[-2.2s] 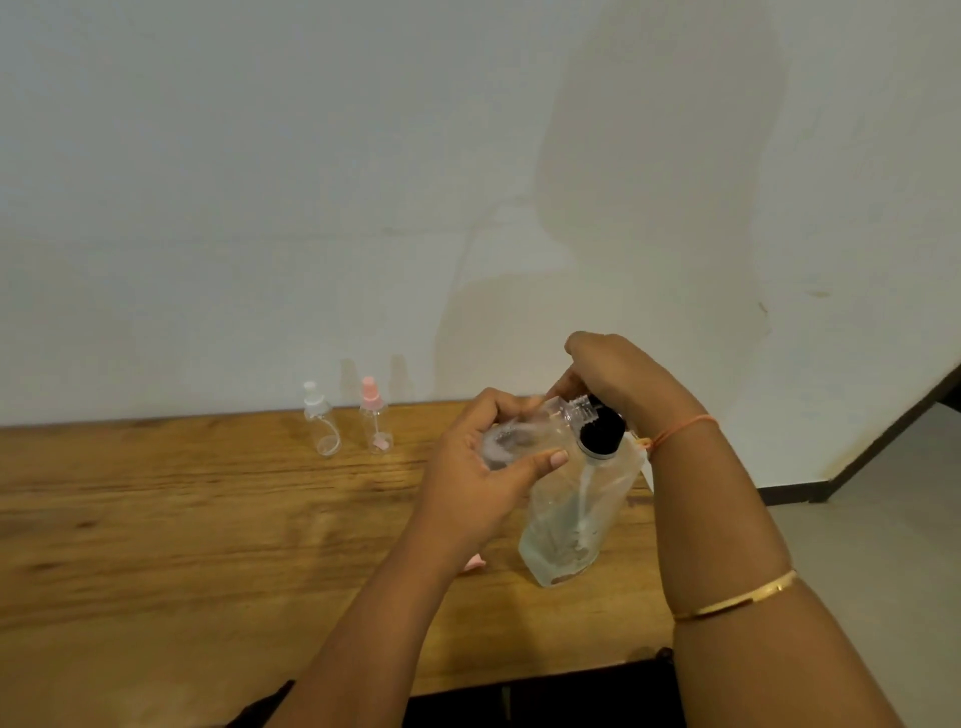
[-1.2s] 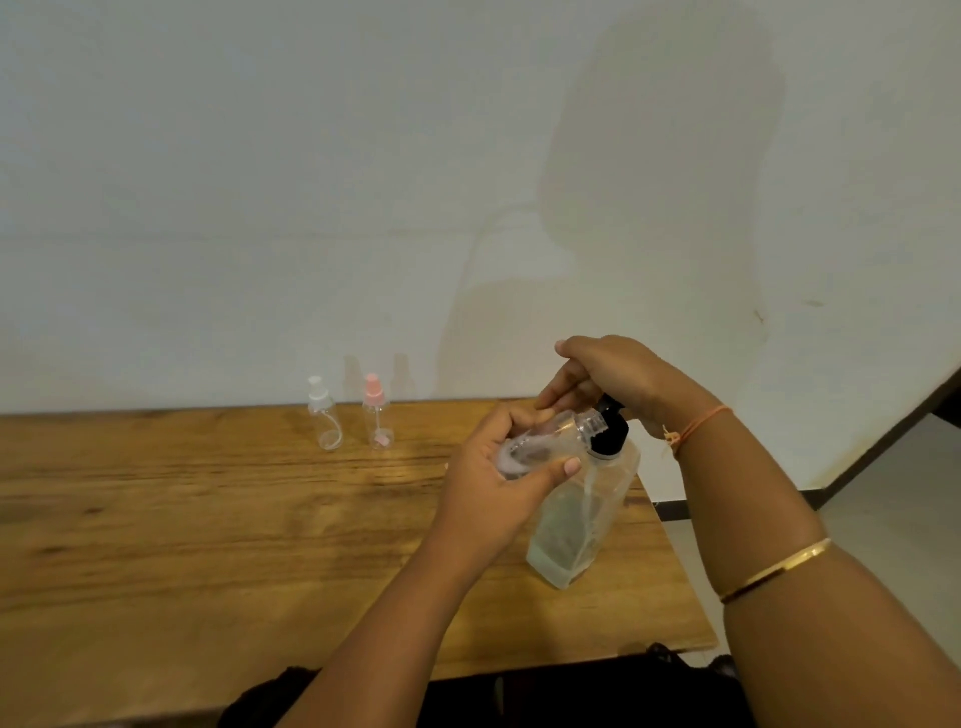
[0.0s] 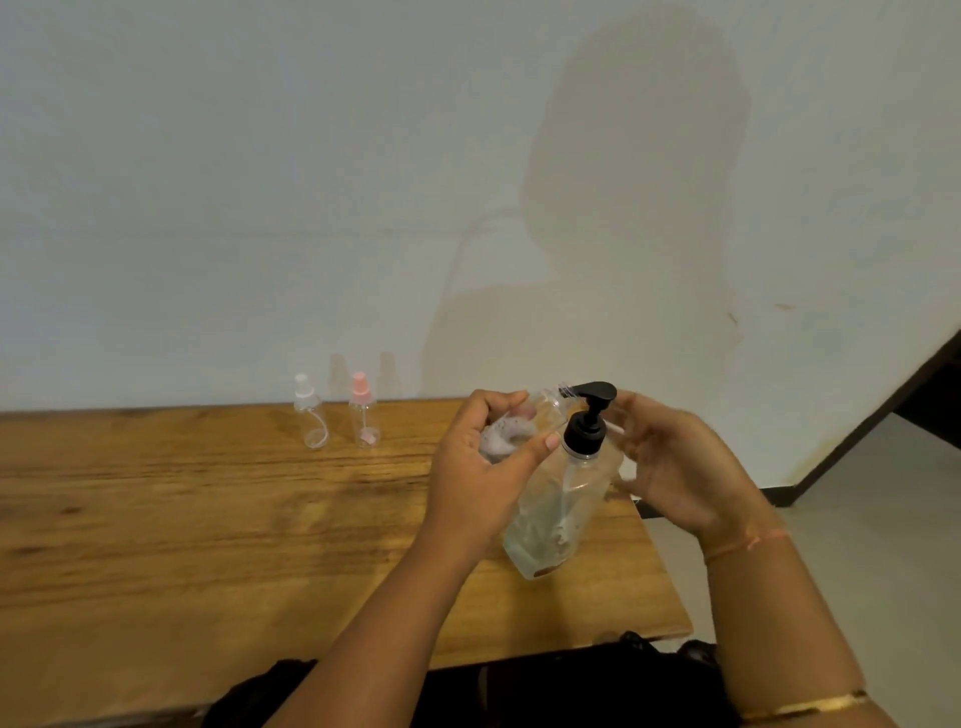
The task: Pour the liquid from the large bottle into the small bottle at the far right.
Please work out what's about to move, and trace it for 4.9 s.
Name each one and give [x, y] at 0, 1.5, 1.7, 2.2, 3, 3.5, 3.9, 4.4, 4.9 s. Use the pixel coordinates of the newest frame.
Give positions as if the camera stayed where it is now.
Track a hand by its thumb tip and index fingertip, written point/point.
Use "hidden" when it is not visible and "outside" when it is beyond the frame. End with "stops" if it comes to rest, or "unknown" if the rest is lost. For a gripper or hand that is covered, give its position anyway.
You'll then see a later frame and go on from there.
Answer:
left hand: [557, 437]/[529, 416] [542, 431]/[521, 393] [540, 436]/[523, 391] [549, 435]/[532, 388] [539, 431]/[529, 385] [540, 433]/[530, 385] [545, 431]/[532, 383] [547, 432]/[534, 379] [549, 433]/[538, 379]
right hand: [616, 435]/[576, 397] [570, 325]/[561, 374] [562, 330]/[561, 379] [548, 338]/[553, 369] [539, 318]/[524, 388] [537, 321]/[529, 390] [545, 318]/[533, 388] [548, 322]/[533, 379] [551, 339]/[540, 378]

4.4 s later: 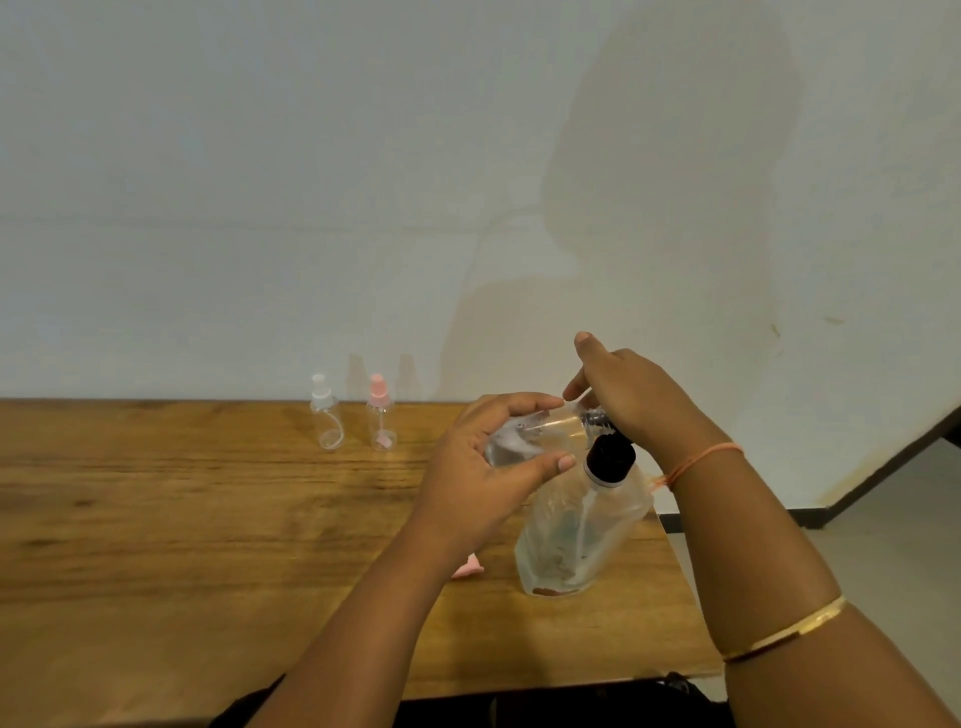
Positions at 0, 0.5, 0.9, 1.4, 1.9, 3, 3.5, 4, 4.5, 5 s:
left hand: [583, 458]/[570, 397] [586, 458]/[575, 397] [585, 462]/[574, 398] [575, 459]/[566, 389] [580, 459]/[572, 397] [572, 461]/[563, 399] [565, 458]/[552, 397] [566, 461]/[548, 402] [570, 464]/[552, 403] [563, 462]/[541, 406]
right hand: [584, 331]/[563, 391] [586, 350]/[570, 390] [586, 347]/[570, 392] [585, 355]/[569, 400] [601, 368]/[588, 402] [589, 364]/[577, 407] [586, 361]/[579, 404] [586, 360]/[582, 406] [587, 360]/[577, 407] [582, 358]/[568, 408]

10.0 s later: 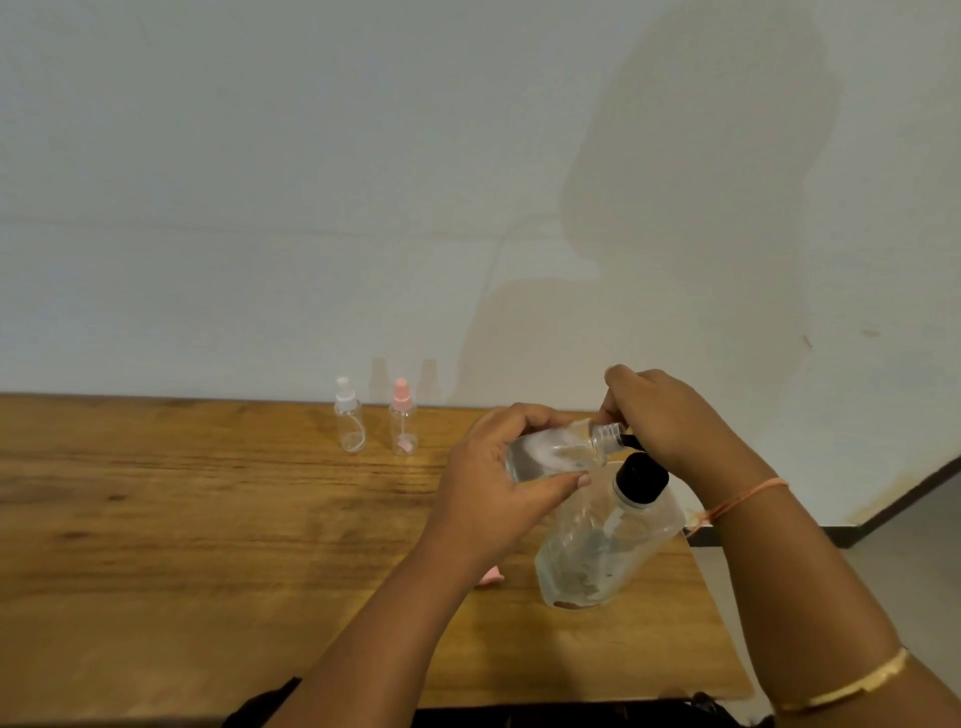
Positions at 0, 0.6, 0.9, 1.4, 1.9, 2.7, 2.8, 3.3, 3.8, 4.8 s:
right hand: [611, 367]/[600, 418] [612, 358]/[594, 412] [613, 361]/[595, 419] [611, 367]/[598, 424] [612, 362]/[594, 417] [620, 363]/[603, 418] [618, 366]/[599, 422] [616, 364]/[596, 420] [610, 354]/[589, 415] [613, 346]/[588, 413]

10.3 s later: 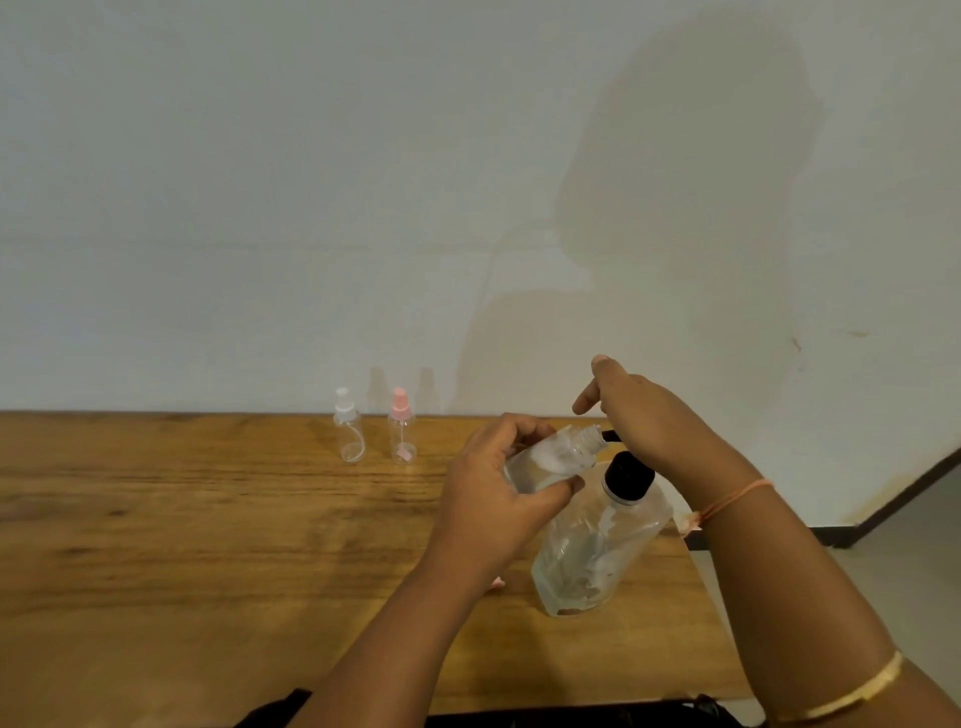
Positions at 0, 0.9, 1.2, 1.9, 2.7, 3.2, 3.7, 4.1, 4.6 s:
right hand: [605, 357]/[572, 410] [593, 354]/[564, 408] [595, 357]/[569, 412] [601, 362]/[570, 406] [596, 371]/[571, 421] stops

